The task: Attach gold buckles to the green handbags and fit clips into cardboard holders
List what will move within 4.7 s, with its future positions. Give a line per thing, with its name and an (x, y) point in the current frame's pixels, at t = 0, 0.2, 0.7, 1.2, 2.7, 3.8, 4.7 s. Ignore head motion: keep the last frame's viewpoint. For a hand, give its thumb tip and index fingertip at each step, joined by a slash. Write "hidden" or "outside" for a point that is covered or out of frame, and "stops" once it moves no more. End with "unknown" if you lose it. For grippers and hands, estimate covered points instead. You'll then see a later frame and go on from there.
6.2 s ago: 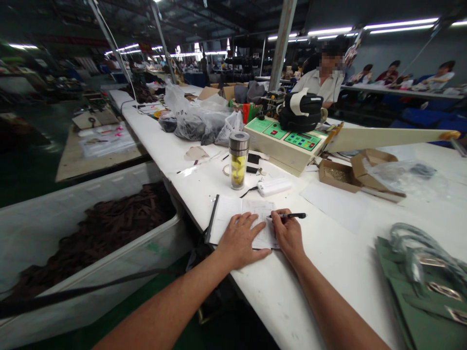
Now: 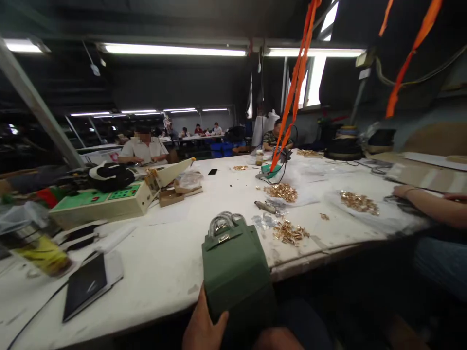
green handbag: (236, 277) (237, 272) (238, 269) (239, 270) (228, 268) (229, 269) hidden
small gold clip: hidden hidden (289, 238) (275, 225) (214, 253) (213, 255) hidden
left hand: (220, 312)/(203, 285) (217, 296)/(208, 283) (219, 260)/(210, 252) (220, 259)/(217, 251) (201, 252)/(206, 254) (207, 252)/(212, 250) unknown
right hand: (261, 326)/(259, 318) (279, 277)/(275, 276) (290, 240)/(289, 240) (274, 229)/(276, 229) (216, 252)/(218, 255) (218, 260)/(213, 257) unknown

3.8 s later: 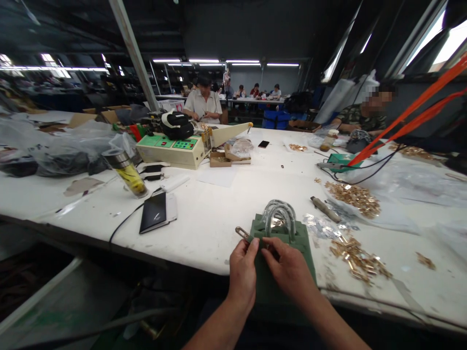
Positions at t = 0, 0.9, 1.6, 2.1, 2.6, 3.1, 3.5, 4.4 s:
green handbag: (279, 269) hidden (280, 272) (276, 280) (280, 281) (284, 272) (284, 274) (284, 278)

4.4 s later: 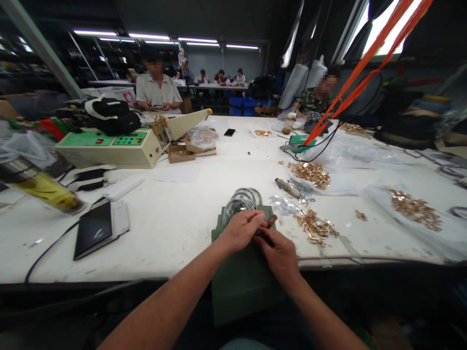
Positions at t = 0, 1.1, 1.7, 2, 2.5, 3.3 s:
left hand: (263, 217)/(268, 224) (257, 233)/(255, 231) (253, 228)/(252, 228) (254, 229)/(254, 231) (250, 230)/(256, 227) (252, 235)/(256, 233)
right hand: (259, 237)/(256, 229) (267, 236)/(263, 236) (262, 235)/(260, 228) (263, 234)/(259, 231) (265, 234)/(259, 231) (262, 240)/(259, 236)

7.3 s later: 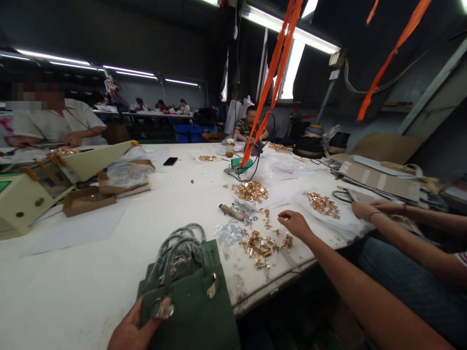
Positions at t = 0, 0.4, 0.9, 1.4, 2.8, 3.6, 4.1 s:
green handbag: (191, 311) (190, 318) outside outside outside outside outside
small gold clip: hidden hidden (246, 246) (180, 314) (185, 305) stops
left hand: (165, 294)/(165, 286) (165, 297)/(166, 287) (156, 312)/(163, 306) (150, 318)/(165, 314) (154, 314)/(167, 312) (154, 316)/(168, 308) (154, 313)/(166, 314)
right hand: (280, 220)/(277, 219) (274, 227)/(273, 224) (247, 255)/(247, 243) (178, 319)/(178, 314) (188, 311)/(188, 307) (193, 308)/(186, 309) (189, 310)/(185, 312)

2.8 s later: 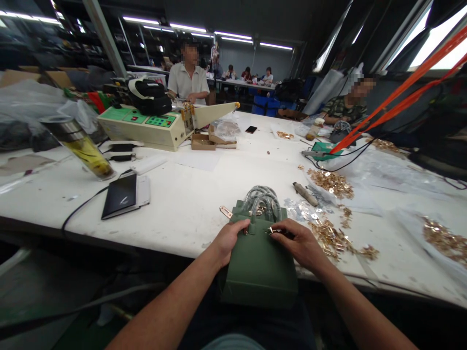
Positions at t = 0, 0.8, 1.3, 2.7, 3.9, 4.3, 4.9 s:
green handbag: (260, 260) (260, 258) (260, 259) (250, 252) (249, 254) (256, 253) (256, 253)
flat beige bag panel with handles: hidden hidden hidden hidden (143, 194) (166, 190) (166, 190)
left hand: (251, 222)/(256, 226) (251, 223)/(256, 224) (250, 222)/(255, 227) (250, 267)/(245, 236) (211, 174)/(206, 159) unknown
right hand: (274, 234)/(272, 232) (273, 235)/(267, 233) (269, 235)/(264, 235) (268, 239)/(263, 240) (257, 238)/(254, 231) (311, 241)/(304, 236) (328, 249)/(327, 246)

